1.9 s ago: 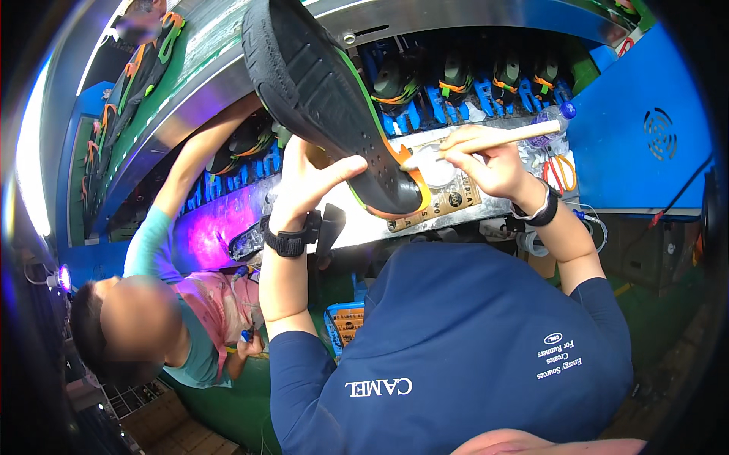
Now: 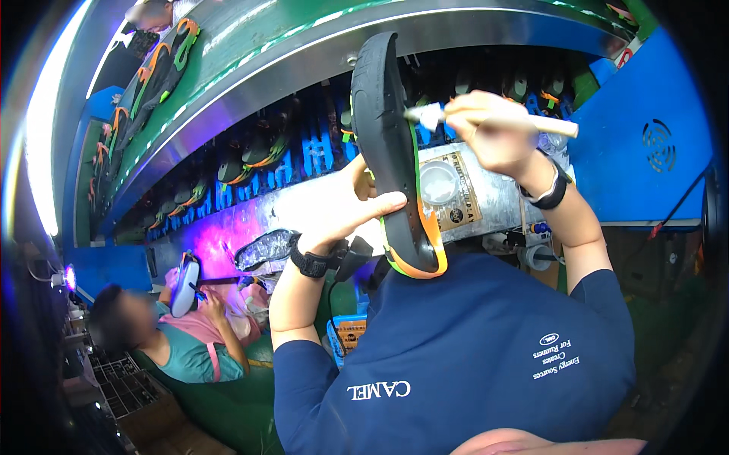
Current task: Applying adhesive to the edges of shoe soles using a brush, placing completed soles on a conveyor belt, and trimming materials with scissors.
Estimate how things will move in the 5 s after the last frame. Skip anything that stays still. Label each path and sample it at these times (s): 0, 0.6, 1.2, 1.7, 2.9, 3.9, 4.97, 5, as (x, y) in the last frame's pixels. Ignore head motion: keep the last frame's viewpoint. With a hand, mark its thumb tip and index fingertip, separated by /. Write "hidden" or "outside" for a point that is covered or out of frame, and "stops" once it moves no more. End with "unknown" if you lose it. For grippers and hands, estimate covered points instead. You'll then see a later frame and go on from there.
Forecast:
wooden-handled glue brush: (492, 119) (616, 251) (577, 168) (523, 193) (464, 186) (435, 154) (434, 163) (433, 167)
black sole with orange heel: (393, 159) outside outside hidden hidden hidden hidden hidden
black sole with orange heel: hidden (145, 74) (145, 74) (165, 65) (208, 180) (317, 265) (303, 250) (304, 250)
left hand: (406, 200)/(392, 152) outside (154, 87)/(159, 101) (154, 91)/(154, 87) (168, 174)/(207, 149) (305, 208)/(337, 205) (310, 194)/(334, 185) (310, 193)/(335, 183)
right hand: (454, 121)/(452, 117) (610, 243)/(608, 234) (568, 163)/(562, 155) (512, 189)/(509, 182) (450, 188)/(451, 185) (404, 166)/(399, 164) (406, 173)/(403, 170) (405, 181)/(402, 178)

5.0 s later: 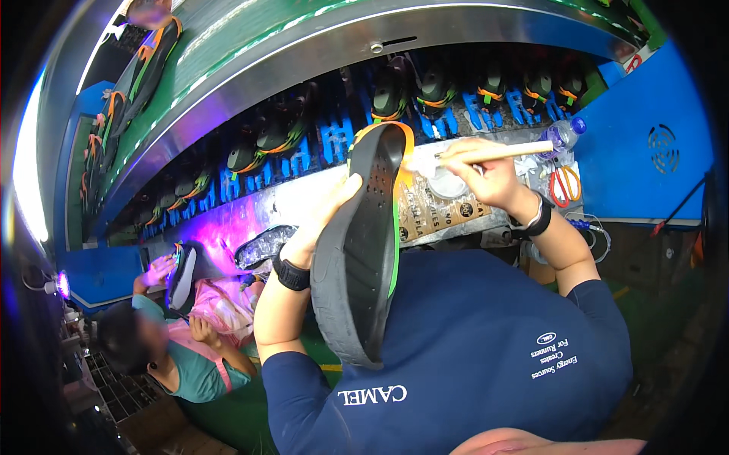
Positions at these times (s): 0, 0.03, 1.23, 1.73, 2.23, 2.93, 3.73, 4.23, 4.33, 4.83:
wooden-handled glue brush: (481, 156) (480, 160) (478, 212) (483, 141) (557, 142) (595, 221) (539, 187) (527, 178) (538, 189) (484, 167)
black sole with orange heel: (362, 245) (364, 245) (371, 216) (358, 232) (285, 132) hidden hidden outside outside hidden
black sole with orange heel: hidden hidden hidden hidden (151, 37) (151, 37) (137, 89) (121, 101) (123, 99) (237, 177)
left hand: (358, 182)/(377, 173) (358, 181)/(379, 171) (363, 145)/(370, 126) (363, 159)/(366, 134) (239, 105)/(275, 88) outside (146, 87)/(129, 90) (120, 103)/(94, 105) (134, 93)/(117, 87) (190, 205)/(253, 160)
right hand: (452, 164)/(449, 161) (450, 172)/(447, 169) (443, 235)/(437, 233) (457, 147)/(452, 140) (546, 142)/(537, 132) (593, 215)/(588, 210) (532, 184)/(526, 179) (517, 177)/(511, 172) (526, 186)/(521, 181) (467, 170)/(467, 169)

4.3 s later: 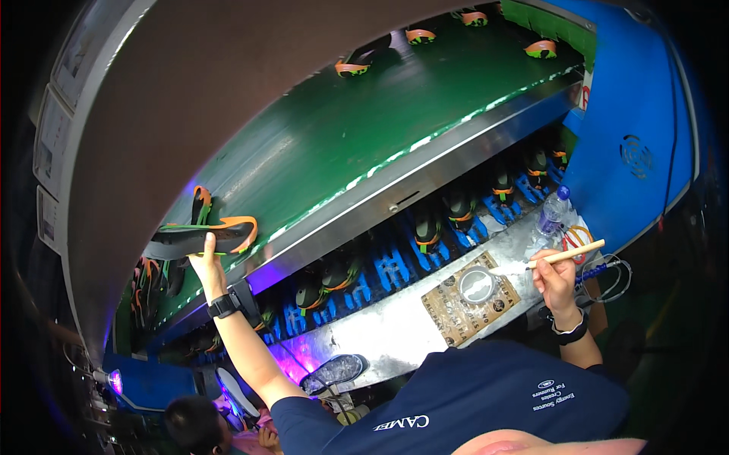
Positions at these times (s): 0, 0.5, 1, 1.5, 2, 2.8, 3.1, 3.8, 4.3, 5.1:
wooden-handled glue brush: (549, 259) (509, 258) (502, 267) (506, 265) (503, 271) (503, 258) (495, 273) (482, 229) (492, 231) (640, 281)
black sole with orange heel: (203, 240) (333, 312) (380, 297) (410, 247) (405, 254) (412, 260) (409, 268) (415, 268) (427, 265) (482, 42)
left hand: (210, 236)/(189, 226) (292, 333)/(334, 298) (378, 324)/(375, 299) (436, 308)/(407, 261) (433, 314)/(398, 266) (431, 295)/(405, 251) (425, 290)/(400, 250) (431, 302)/(404, 255) (438, 292)/(420, 250) (452, 61)/(440, 62)
right hand: (540, 262)/(535, 260) (496, 266)/(496, 265) (494, 276)/(495, 275) (492, 280)/(485, 275) (481, 287)/(479, 283) (482, 271)/(480, 271) (474, 293)/(472, 292) (457, 242)/(454, 240) (466, 240)/(466, 240) (641, 277)/(636, 272)

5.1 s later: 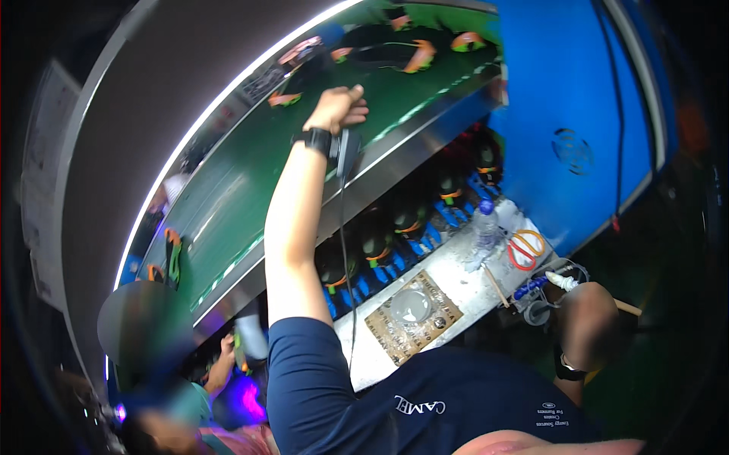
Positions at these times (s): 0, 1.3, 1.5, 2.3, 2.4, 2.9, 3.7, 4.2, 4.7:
wooden-handled glue brush: (592, 293) (404, 296) (437, 306) (426, 286) (425, 288) (381, 292) (372, 306) (376, 301) (364, 304)
black sole with orange heel: hidden (189, 275) (189, 267) (288, 386) (298, 385) (318, 383) (315, 388) (310, 387) (319, 381)
left hand: (361, 89)/(354, 91) (196, 275)/(183, 263) (195, 260)/(191, 260) (268, 369)/(299, 360) (282, 366)/(314, 356) (304, 347)/(334, 339) (302, 347)/(328, 340) (294, 349)/(315, 334) (300, 344)/(314, 323)
right hand: (592, 290)/(587, 284) (396, 299)/(394, 293) (426, 308)/(425, 303) (416, 299)/(418, 297) (418, 301)/(420, 299) (368, 304)/(363, 301) (358, 318)/(356, 316) (360, 314)/(358, 312) (352, 319)/(348, 317)

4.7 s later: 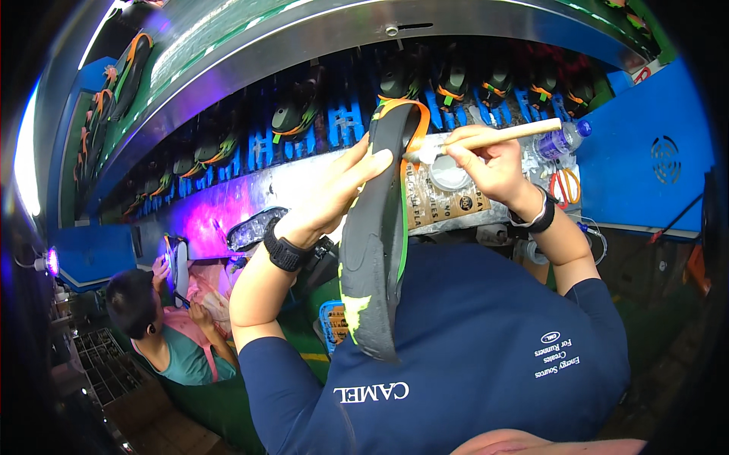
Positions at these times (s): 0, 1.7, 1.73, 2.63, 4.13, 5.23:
wooden-handled glue brush: (484, 139) (588, 245) (587, 242) (496, 141) (481, 160) (479, 153)
black sole with orange heel: hidden hidden hidden hidden (289, 185) (322, 91)
left hand: (390, 156)/(390, 134) outside outside (107, 100)/(97, 95) (276, 206)/(289, 173) (353, 179)/(347, 138)
right hand: (454, 151)/(449, 146) (591, 239)/(585, 232) (588, 234)/(582, 228) (490, 138)/(485, 136) (460, 166)/(461, 165) (444, 156)/(444, 152)

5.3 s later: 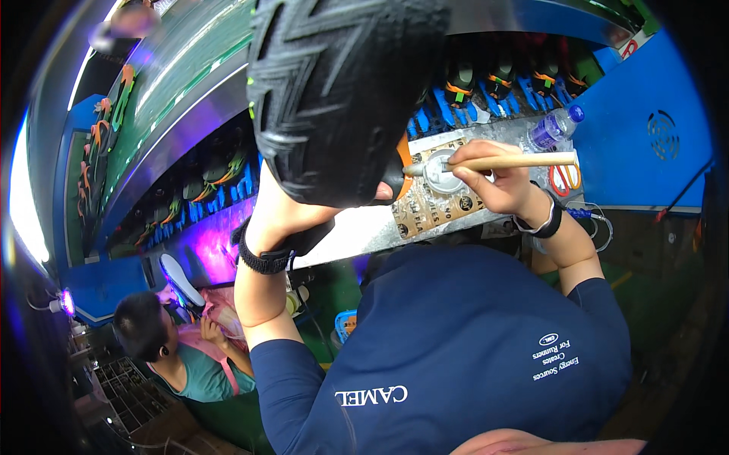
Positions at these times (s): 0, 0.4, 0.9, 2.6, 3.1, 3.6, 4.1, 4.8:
wooden-handled glue brush: (490, 163) (495, 179) (498, 137) (652, 208) (627, 231) (533, 146) (493, 153) (553, 195)
black sole with orange heel: (342, 102) (347, 98) (351, 121) (531, 60) hidden hidden hidden hidden
left hand: (374, 191)/(362, 152) (379, 183)/(365, 144) (375, 165)/(349, 99) outside/(493, 28) outside (113, 139)/(112, 153) (120, 157)/(104, 155) (181, 50)/(170, 57)
right hand: (457, 171)/(458, 166) (465, 190)/(461, 182) (462, 150)/(460, 149) (654, 211)/(650, 192) (626, 228)/(624, 219) (523, 142)/(521, 135) (483, 150)/(481, 144) (536, 189)/(533, 181)

